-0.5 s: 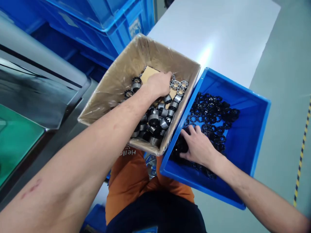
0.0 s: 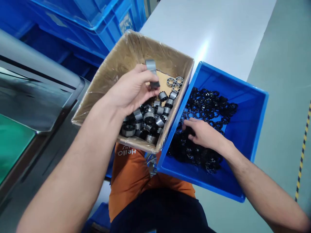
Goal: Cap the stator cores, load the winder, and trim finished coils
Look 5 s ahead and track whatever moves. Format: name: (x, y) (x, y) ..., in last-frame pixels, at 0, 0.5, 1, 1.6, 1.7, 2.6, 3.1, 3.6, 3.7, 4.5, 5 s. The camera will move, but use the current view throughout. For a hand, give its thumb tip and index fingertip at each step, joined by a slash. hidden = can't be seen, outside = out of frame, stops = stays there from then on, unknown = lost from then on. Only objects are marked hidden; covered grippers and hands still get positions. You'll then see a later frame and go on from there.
silver stator core: (151, 67) (134, 116) (141, 119) (155, 118) (155, 118) (143, 116) (151, 112) (156, 116) (156, 116) (149, 112) hidden
silver stator core: (155, 83) (143, 128) (147, 131) (152, 133) (151, 133) (142, 128) (147, 128) (149, 132) (150, 131) (147, 123) (146, 119)
bunch of black plastic end caps: (190, 131) (186, 121) (178, 119) (179, 129) (180, 131) (186, 121) (180, 127) (178, 128) (178, 129) (205, 114) hidden
left hand: (162, 77)/(159, 72) (152, 104)/(158, 106) (166, 118)/(157, 111) (150, 105)/(168, 102) (149, 104)/(169, 102) (143, 95)/(155, 110) (151, 97)/(162, 108) (154, 104)/(168, 106) (154, 104)/(168, 106) (164, 115)/(159, 106) (151, 93)/(151, 96)
right hand: (191, 135)/(182, 131) (172, 121)/(183, 112) (162, 120)/(162, 111) (157, 132)/(160, 113) (159, 132)/(160, 113) (171, 110)/(175, 110) (162, 125)/(161, 113) (164, 127)/(162, 111) (164, 128)/(162, 111) (182, 117)/(184, 110) (175, 155)/(173, 147)

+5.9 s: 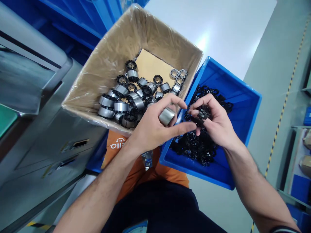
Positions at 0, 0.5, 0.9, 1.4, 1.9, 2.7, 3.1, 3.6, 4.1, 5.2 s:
silver stator core: (167, 116) (156, 112) (156, 112) (168, 112) (165, 109) (160, 106) (169, 106) (170, 108) (170, 113) (171, 72)
silver stator core: (174, 74) (174, 74) (174, 74) (174, 74) (174, 74) (174, 74) (174, 74) (174, 74) (174, 74) (177, 68)
silver stator core: (183, 74) (183, 74) (183, 74) (183, 74) (183, 74) (183, 74) (183, 74) (183, 74) (183, 74) (180, 65)
bunch of black plastic end caps: (201, 115) (191, 116) (195, 116) (192, 116) (192, 122) (205, 117) (196, 118) (194, 121) (191, 124) (219, 109)
left hand: (194, 121)/(185, 113) (183, 113)/(176, 103) (151, 79)/(168, 112) (171, 105)/(183, 94) unknown
right hand: (186, 115)/(193, 109) (176, 118)/(172, 105) (183, 114)/(184, 103) (180, 110)/(180, 105) (181, 113)/(179, 110) (184, 108)/(192, 101) (175, 115)/(187, 112) (172, 119)/(175, 96) (172, 121)/(171, 103) (197, 103)/(202, 85)

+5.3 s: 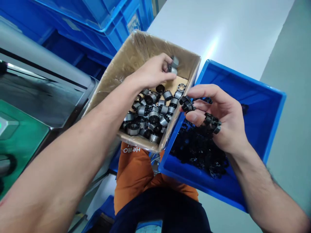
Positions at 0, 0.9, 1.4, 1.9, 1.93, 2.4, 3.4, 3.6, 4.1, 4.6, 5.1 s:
silver stator core: (174, 79) (166, 80) stops
silver stator core: (174, 62) (156, 117) (157, 120) (153, 117) (153, 118) (163, 117) (145, 103) hidden hidden hidden hidden
silver stator core: (172, 71) (154, 132) (154, 135) (156, 134) (156, 134) (158, 134) (141, 116) (138, 112) (152, 110) (155, 115) (150, 111)
bunch of black plastic end caps: (207, 120) (182, 134) (180, 138) (185, 126) (184, 126) (185, 126) hidden hidden hidden hidden hidden
bunch of black plastic end caps: hidden hidden hidden hidden hidden hidden (199, 128) (197, 126) (204, 120) (171, 123) (176, 123)
left hand: (174, 77)/(175, 67) (156, 109)/(171, 108) (152, 105)/(172, 108) (144, 91)/(161, 97) (143, 91)/(161, 94) (159, 104)/(172, 107) (157, 114)/(142, 87) (159, 107)/(148, 89) (149, 87)/(164, 110) (149, 96)/(166, 108) (171, 104)/(163, 110)
right hand: (180, 117)/(188, 98) (162, 132)/(164, 110) (164, 132)/(159, 112) (167, 128)/(180, 116) (167, 127)/(180, 116) (167, 116)/(172, 109) (195, 129)/(191, 122) (196, 131)/(191, 120) (203, 125)/(197, 117) (160, 121)/(168, 117) (168, 115)/(167, 112)

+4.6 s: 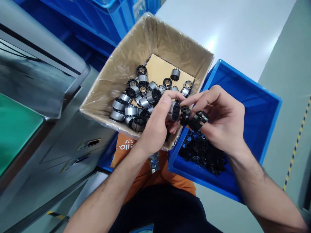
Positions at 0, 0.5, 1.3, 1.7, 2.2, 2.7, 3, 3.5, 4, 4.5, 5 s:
silver stator core: (174, 111) (169, 106) (179, 116) (182, 118) (178, 112) (178, 106) (176, 109) (180, 114) (182, 116) hidden hidden
bunch of black plastic end caps: (196, 120) (193, 120) (205, 126) (201, 130) (213, 126) (196, 115) (191, 111) (186, 116) (188, 118) hidden hidden
left hand: (172, 89)/(184, 104) (200, 99)/(179, 106) (179, 93)/(190, 107) (186, 97)/(194, 106) (182, 89)/(190, 106) (183, 88)/(185, 96) (173, 90)/(185, 107) (182, 95)/(189, 108) (184, 100)/(192, 111) (174, 94)/(166, 80) (187, 83)/(192, 82)
right hand: (182, 117)/(193, 113) (185, 112)/(185, 108) (188, 113)/(185, 106) (190, 116)/(188, 119) (196, 109)/(192, 102) (192, 126)/(207, 116) (186, 124)/(193, 97) (185, 124)/(184, 106) (185, 125)/(183, 107) (200, 129)/(197, 123) (197, 134)/(192, 124)

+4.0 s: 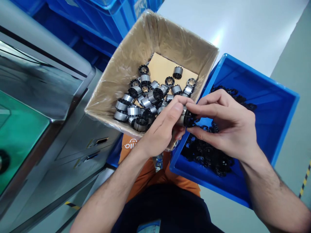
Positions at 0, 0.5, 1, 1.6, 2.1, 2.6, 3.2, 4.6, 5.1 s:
silver stator core: (191, 83) (191, 83) (188, 79) (182, 74) (181, 109) (184, 110) (188, 114) (184, 112) (184, 113)
bunch of black plastic end caps: hidden hidden (199, 129) (215, 122) (217, 110) (214, 107) (211, 110) (191, 113) (189, 113)
left hand: (185, 100)/(195, 111) (176, 94)/(167, 80) (191, 82)/(196, 80) (183, 63)/(195, 67) (183, 84)/(192, 108) (182, 93)/(196, 100) (187, 100)/(198, 107) (185, 93)/(193, 105) (184, 97)/(196, 108)
right hand: (187, 126)/(183, 107) (204, 129)/(202, 122) (202, 134)/(197, 123) (203, 130)/(207, 124) (196, 130)/(203, 112) (185, 130)/(197, 109) (183, 133)/(196, 113) (189, 125)/(192, 104) (183, 126)/(187, 106)

